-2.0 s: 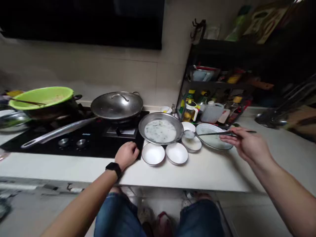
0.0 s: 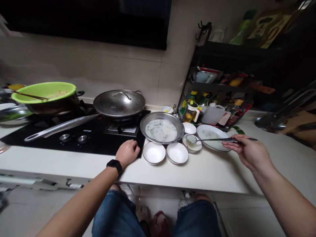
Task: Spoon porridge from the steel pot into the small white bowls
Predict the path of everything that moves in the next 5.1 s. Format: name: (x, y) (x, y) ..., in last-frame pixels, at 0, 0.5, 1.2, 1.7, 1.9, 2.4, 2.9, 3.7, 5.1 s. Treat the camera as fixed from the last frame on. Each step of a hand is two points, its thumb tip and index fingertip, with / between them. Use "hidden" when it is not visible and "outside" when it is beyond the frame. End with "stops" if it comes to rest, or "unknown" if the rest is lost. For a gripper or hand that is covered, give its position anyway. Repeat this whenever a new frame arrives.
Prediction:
long-handled steel ladle: (219, 140) (187, 125) (184, 127) (216, 145) (215, 147) (218, 136) (180, 127) (215, 145) (178, 127)
right hand: (232, 135)/(235, 136) (196, 118)/(199, 119) (192, 132)/(189, 133) (224, 144)/(223, 145) (225, 142)/(227, 145) (231, 132)/(234, 132) (187, 122)/(188, 124) (222, 145)/(221, 145) (183, 131)/(181, 130)

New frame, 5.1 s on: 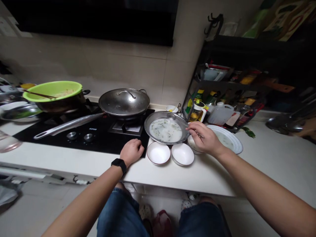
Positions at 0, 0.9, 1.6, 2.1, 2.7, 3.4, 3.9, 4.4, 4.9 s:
long-handled steel ladle: (185, 127) (224, 148) (227, 144) (198, 125) (177, 130) (220, 148) (226, 145) (197, 126) (188, 127)
right hand: (189, 131)/(188, 130) (232, 149)/(231, 150) (241, 140)/(245, 141) (209, 119)/(213, 120) (186, 139)/(181, 138) (228, 151)/(227, 150) (240, 141)/(245, 143) (208, 119)/(212, 120) (194, 132)/(191, 132)

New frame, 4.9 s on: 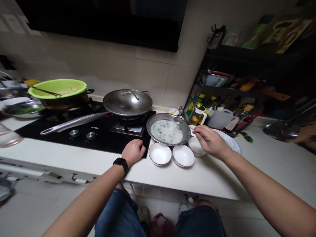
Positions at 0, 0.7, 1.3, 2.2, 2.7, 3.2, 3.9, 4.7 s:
long-handled steel ladle: (191, 130) (220, 151) (224, 137) (221, 143) (220, 153) (220, 136) (196, 133) (224, 151)
right hand: (196, 135)/(193, 135) (229, 156)/(226, 155) (237, 132)/(241, 134) (231, 145)/(226, 145) (230, 154)/(228, 154) (233, 132)/(235, 134) (206, 141)/(201, 141) (237, 147)/(240, 148)

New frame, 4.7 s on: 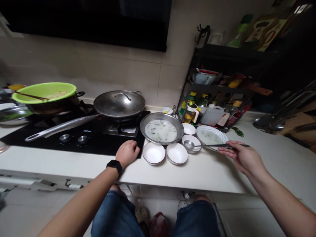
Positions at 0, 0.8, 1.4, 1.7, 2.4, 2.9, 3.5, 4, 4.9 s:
long-handled steel ladle: (214, 145) (172, 129) (211, 149) (213, 149) (188, 126) (208, 138) (214, 144) (184, 132) (234, 144)
right hand: (226, 141)/(229, 142) (179, 138)/(175, 137) (218, 153)/(215, 153) (222, 148)/(222, 149) (195, 123)/(195, 125) (215, 140)/(210, 141) (225, 139)/(228, 141) (191, 135)/(188, 135) (244, 142)/(246, 142)

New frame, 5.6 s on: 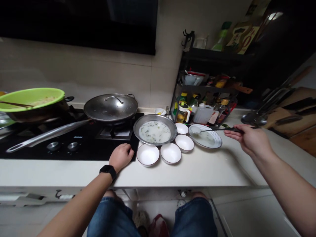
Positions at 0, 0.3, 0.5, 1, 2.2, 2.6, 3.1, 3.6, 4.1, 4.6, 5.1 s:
long-handled steel ladle: (222, 129) (203, 125) (188, 127) (179, 134) (224, 136) (200, 125) (167, 132) (222, 136) (221, 139) (221, 129) (182, 128)
right hand: (236, 126)/(236, 125) (214, 120)/(215, 120) (196, 120)/(199, 122) (189, 141)/(183, 140) (238, 135)/(238, 133) (212, 121)/(211, 121) (175, 142)/(171, 141) (232, 135)/(229, 136) (231, 138)/(233, 137) (233, 126)/(233, 126) (188, 122)/(191, 123)

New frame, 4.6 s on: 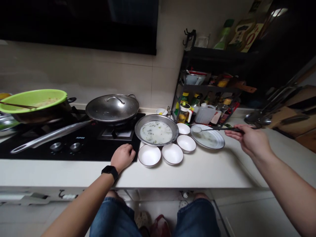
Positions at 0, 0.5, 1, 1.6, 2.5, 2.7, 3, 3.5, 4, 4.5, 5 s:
long-handled steel ladle: (223, 129) (183, 129) (175, 133) (227, 141) (211, 127) (194, 128) (172, 130) (209, 129) (228, 142) (222, 136) (210, 126)
right hand: (236, 126)/(236, 126) (190, 122)/(192, 123) (185, 148)/(179, 146) (236, 139)/(234, 140) (225, 124)/(225, 123) (206, 123)/(206, 123) (178, 132)/(177, 132) (218, 130)/(214, 129) (235, 140)/(235, 140) (234, 135)/(234, 134) (223, 122)/(222, 121)

